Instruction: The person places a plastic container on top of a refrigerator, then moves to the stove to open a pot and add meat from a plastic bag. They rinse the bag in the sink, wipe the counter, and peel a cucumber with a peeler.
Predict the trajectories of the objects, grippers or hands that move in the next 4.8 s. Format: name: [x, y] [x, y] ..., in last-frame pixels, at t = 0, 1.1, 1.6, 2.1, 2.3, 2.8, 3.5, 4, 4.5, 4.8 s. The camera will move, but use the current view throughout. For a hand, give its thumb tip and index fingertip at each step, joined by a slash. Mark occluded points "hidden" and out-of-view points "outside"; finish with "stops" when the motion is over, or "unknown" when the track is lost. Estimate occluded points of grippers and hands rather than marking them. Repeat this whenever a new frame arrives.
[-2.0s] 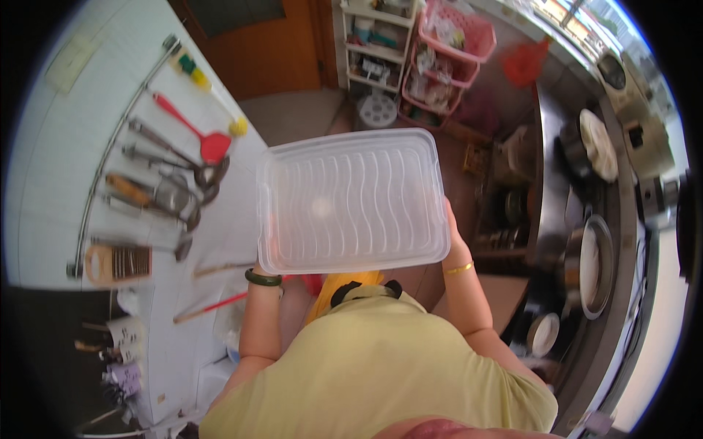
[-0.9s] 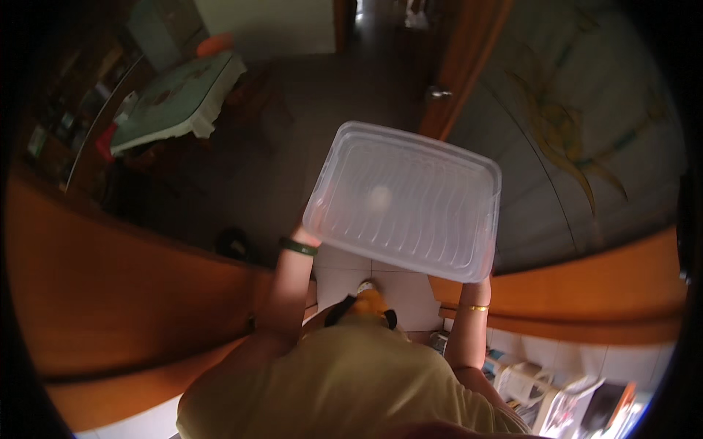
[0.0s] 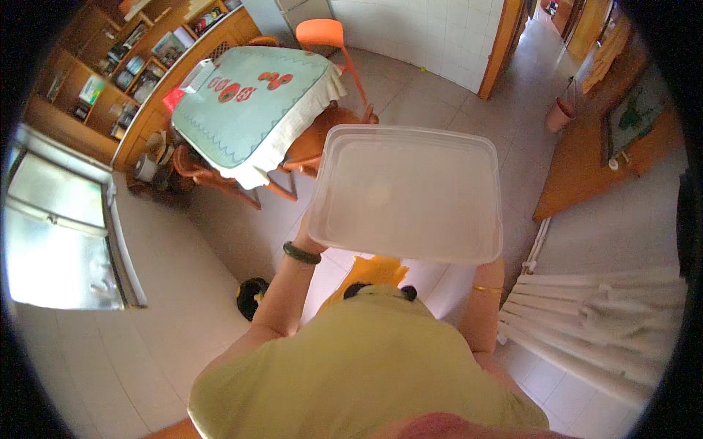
stack of clear plastic containers: [406, 194] outside outside outside outside outside outside outside hidden hidden
left hand: [324, 199]/[336, 187] [339, 1]/outside outside outside outside unknown
right hand: [491, 213]/[471, 201] outside outside outside outside outside outside outside outside outside

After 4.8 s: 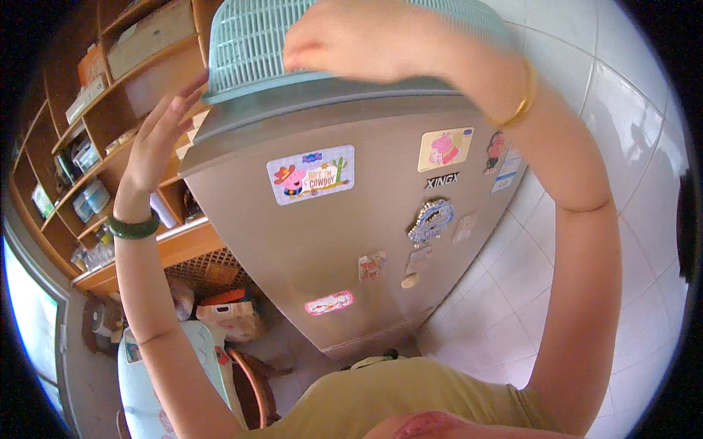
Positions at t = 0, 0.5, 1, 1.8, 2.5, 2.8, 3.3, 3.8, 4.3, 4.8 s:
teal plastic basket cover: [341, 38] [342, 59] hidden hidden hidden hidden hidden hidden hidden hidden
left hand: [173, 89]/[197, 73] [130, 180]/[150, 161] outside unknown
right hand: [318, 43]/[318, 45] [607, 274]/[538, 250] outside unknown

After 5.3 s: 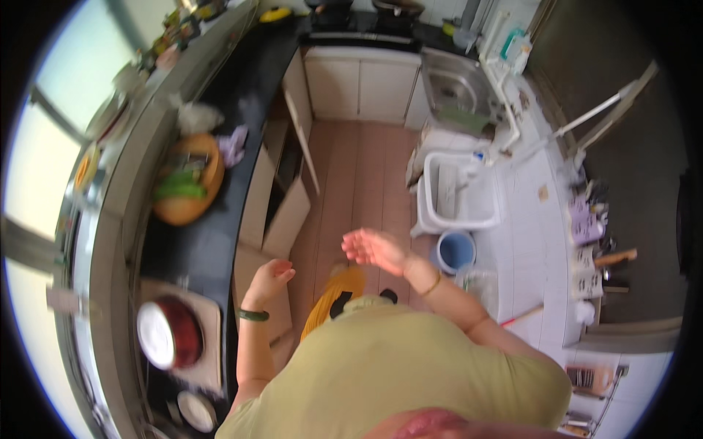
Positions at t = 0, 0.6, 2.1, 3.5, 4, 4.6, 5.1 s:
black lidded wok with wooden handle: [328, 8] [328, 8] [318, 4] [252, 52] [258, 47] stops
black casserole pot: [276, 21] [276, 21] [276, 21] [276, 21] [276, 21] [275, 32] [305, 1]
yellow pot lid: [275, 14] [275, 14] [275, 14] [275, 14] [275, 14] [274, 27] outside
left hand: [293, 270]/[290, 263] [353, 81]/[354, 80] [319, 10]/[318, 13] [238, 70]/[232, 75] [266, 19]/[257, 28] [258, 31]/[254, 38] outside
right hand: [364, 229]/[346, 238] [398, 72]/[390, 74] outside [243, 40]/[240, 37] [285, 8]/[291, 12] [284, 18]/[289, 21] outside

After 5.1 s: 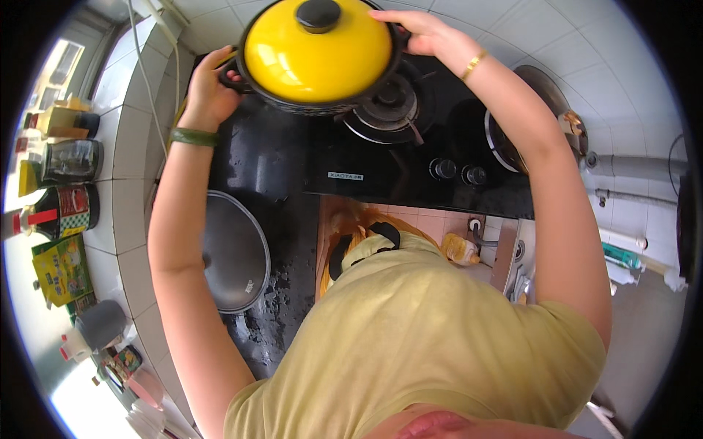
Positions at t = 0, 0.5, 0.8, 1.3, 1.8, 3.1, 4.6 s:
black casserole pot: [319, 66] [395, 92] stops
yellow pot lid: [317, 46] [398, 80] [395, 79] [394, 76] [396, 74] [312, 363] [265, 356]
translucent white plastic bag: [224, 401] [224, 401] [224, 401] [224, 401] [224, 401] [224, 401] [287, 393]
left hand: [232, 47]/[236, 59] [326, 51]/[322, 62] [321, 58]/[316, 66] [318, 66]/[321, 63] [315, 71]/[301, 64] [310, 393]/[301, 399] [279, 383]/[267, 380]
right hand: [373, 16]/[371, 21] [450, 70]/[448, 73] [446, 69]/[447, 69] [446, 67]/[460, 68] [427, 52]/[447, 23] [305, 357]/[291, 355] [278, 350]/[248, 335]

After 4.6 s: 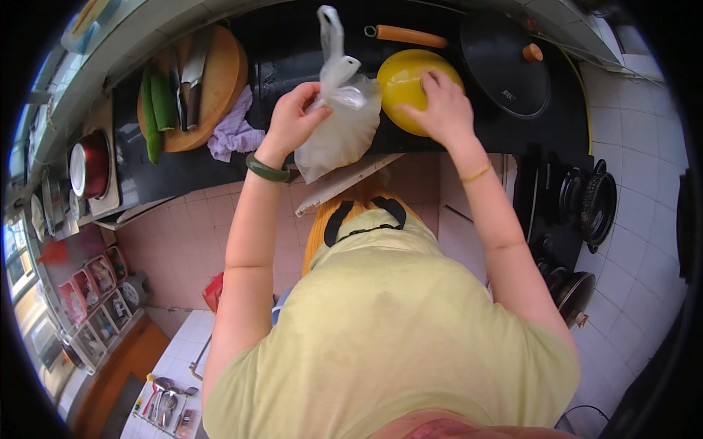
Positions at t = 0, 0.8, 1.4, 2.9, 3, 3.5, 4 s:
translucent white plastic bag: [338, 123] [321, 112] [312, 98] [313, 102] [315, 104] [318, 106] [308, 126]
left hand: [328, 109]/[327, 89] [297, 97]/[295, 92] [271, 99]/[270, 80] [256, 102]/[253, 104] [234, 119]/[230, 117] [251, 99]/[251, 95] [237, 130]/[256, 129]
right hand: [399, 108]/[419, 69] [363, 83]/[361, 68] [352, 74]/[348, 46] [364, 67]/[363, 64] [394, 64]/[391, 59] [378, 75]/[369, 71] [392, 165]/[384, 162]

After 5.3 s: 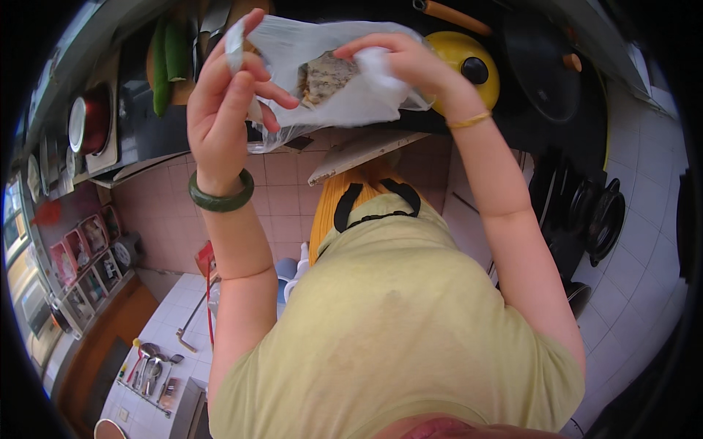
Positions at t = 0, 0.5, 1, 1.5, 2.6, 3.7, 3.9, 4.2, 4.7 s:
translucent white plastic bag: [332, 79] [349, 79] [348, 85] [350, 106] [323, 85] [329, 87] [343, 96] [341, 79] [345, 84]
piece of cured meat: [327, 78] [339, 60] [323, 79] [353, 107] [321, 95] [333, 96] [328, 83] [339, 64] [376, 93]
left hand: [239, 73]/[274, 64] [317, 72]/[305, 63] [292, 56]/[287, 33] [299, 141]/[303, 107] [271, 120]/[278, 119] [294, 78]/[283, 81] [299, 76]/[283, 79] [330, 90]/[324, 94] [355, 70]/[331, 67]
right hand: [366, 78]/[344, 61] [356, 79]/[357, 60] [358, 99]/[344, 82] [403, 121]/[392, 114] [345, 84]/[326, 67] [342, 64]/[340, 60] [357, 86]/[350, 80] [356, 67]/[350, 61] [386, 85]/[355, 73]

